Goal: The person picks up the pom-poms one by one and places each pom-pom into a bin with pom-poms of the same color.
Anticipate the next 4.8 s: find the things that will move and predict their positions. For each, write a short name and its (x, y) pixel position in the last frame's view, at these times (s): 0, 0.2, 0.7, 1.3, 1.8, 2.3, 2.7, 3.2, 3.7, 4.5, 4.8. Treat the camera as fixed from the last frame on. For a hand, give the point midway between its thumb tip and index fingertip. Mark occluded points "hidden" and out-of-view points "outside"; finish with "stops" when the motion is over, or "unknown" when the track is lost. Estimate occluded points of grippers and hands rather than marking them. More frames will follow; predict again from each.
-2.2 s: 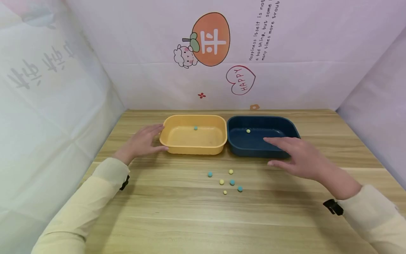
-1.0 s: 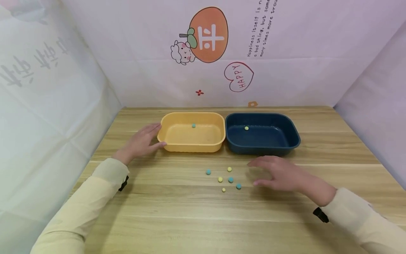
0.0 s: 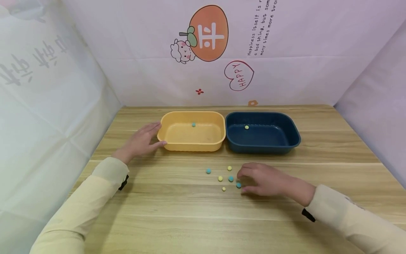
blue pom-pom: (239, 185) (239, 185) (239, 185) (239, 185) (240, 184) (239, 177) (239, 170) (237, 158) (232, 145) (219, 130) (212, 128)
right hand: (243, 186) (243, 187) (242, 189) (242, 189) (243, 187) (243, 181) (242, 173) (240, 161) (235, 148) (223, 132) (216, 130)

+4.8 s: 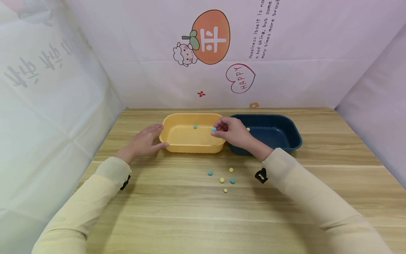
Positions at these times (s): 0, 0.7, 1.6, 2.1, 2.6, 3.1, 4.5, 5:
blue pom-pom: (214, 129) (204, 129) (201, 133) (200, 135) hidden hidden hidden hidden
right hand: (217, 132) (207, 131) (204, 136) (204, 137) (205, 136) (206, 135) (214, 138) (222, 147)

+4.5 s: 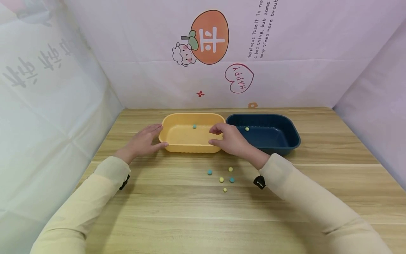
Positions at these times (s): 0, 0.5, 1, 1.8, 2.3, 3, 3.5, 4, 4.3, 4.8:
right hand: (213, 137) (221, 146) (230, 158) (235, 174) (235, 179) (235, 181) (236, 182) (236, 182) (237, 181) (237, 175)

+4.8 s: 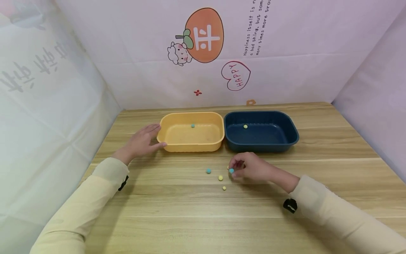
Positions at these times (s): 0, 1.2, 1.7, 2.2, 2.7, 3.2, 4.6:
blue pom-pom: (232, 171) (226, 149) (218, 137) (211, 128) (205, 125) (200, 125) hidden
right hand: (235, 173) (229, 152) (221, 139) (215, 130) (208, 126) (203, 126) (201, 129)

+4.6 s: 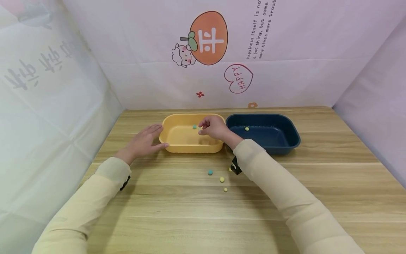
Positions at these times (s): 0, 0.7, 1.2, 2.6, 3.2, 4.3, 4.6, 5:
right hand: (203, 130) (203, 130) (205, 130) (211, 154) (211, 165) (213, 174) stops

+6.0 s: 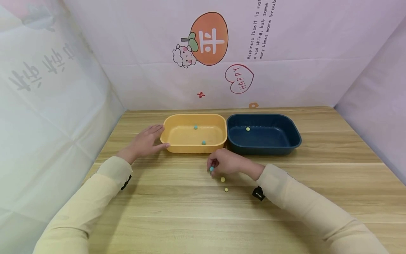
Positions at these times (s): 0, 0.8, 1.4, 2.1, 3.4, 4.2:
blue pom-pom: (212, 169) (211, 158) (208, 144) (203, 132) (199, 128) (199, 130)
right hand: (214, 172) (214, 160) (211, 145) (205, 134) (201, 129) (201, 131)

